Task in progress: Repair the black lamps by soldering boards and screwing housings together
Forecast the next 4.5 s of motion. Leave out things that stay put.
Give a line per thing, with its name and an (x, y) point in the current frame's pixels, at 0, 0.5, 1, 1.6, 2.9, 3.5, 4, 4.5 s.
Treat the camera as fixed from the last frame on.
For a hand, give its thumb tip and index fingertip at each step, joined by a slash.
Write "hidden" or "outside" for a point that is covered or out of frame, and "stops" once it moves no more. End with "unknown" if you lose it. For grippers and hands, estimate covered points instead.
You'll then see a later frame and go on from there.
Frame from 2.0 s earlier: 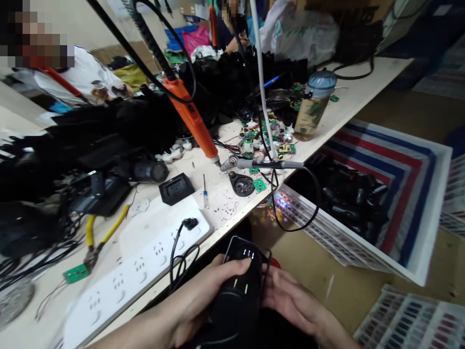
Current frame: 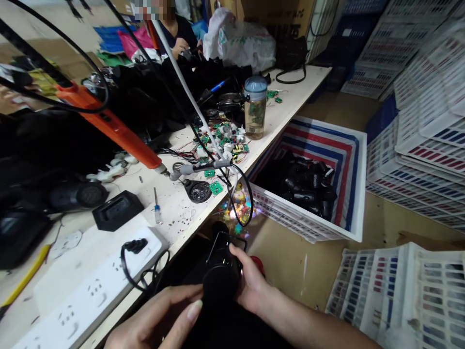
black cylindrical lamp with cord: (222, 271) (132, 337) outside outside (20, 288) (22, 276) (5, 287) (5, 287)
orange electric screwdriver: (113, 126) (113, 126) (113, 126) (113, 126) (36, 149) (105, 145) (108, 147) (68, 148)
right hand: (230, 245)/(219, 262) (162, 280)/(157, 281) unknown

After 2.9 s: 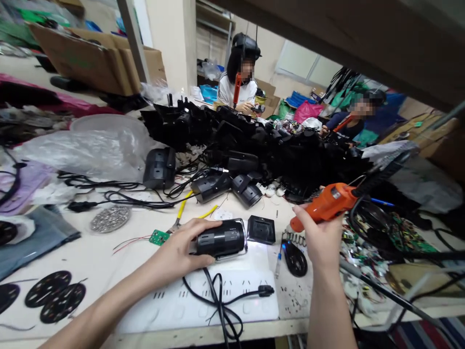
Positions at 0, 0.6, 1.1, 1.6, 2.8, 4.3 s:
orange electric screwdriver: (323, 207) (340, 224) (340, 226) (342, 224) (275, 225) (274, 186)
left hand: (214, 255)/(221, 225) (221, 242)/(220, 216) (316, 330)/(330, 329) (306, 319)/(311, 304) (224, 259)/(221, 232) (220, 266)/(217, 229)
right hand: (296, 205)/(318, 199) (315, 221)/(335, 211) (318, 223)/(334, 214) (328, 220)/(338, 205) (325, 246)/(246, 227) (317, 190)/(232, 188)

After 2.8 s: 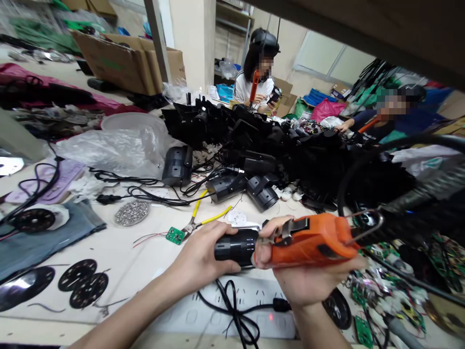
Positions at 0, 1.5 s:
orange electric screwdriver: (309, 242) (313, 199)
right hand: (381, 280)/(270, 239) (372, 208)/(258, 195)

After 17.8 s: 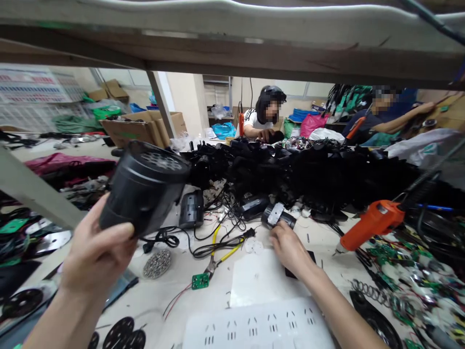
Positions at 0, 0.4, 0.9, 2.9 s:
orange electric screwdriver: (371, 224) (371, 224) (371, 224) (361, 219)
black cylindrical lamp with cord: (144, 189) (248, 269) (252, 271) (258, 278)
black cylindrical lamp housing: (279, 217) (279, 227) stops
left hand: (154, 227)/(143, 201) (227, 292)/(247, 265) (245, 299)/(249, 278) (244, 298)/(257, 263)
right hand: (274, 235)/(270, 238) (266, 250)/(261, 246) (270, 258)/(261, 241) (336, 218)/(348, 216)

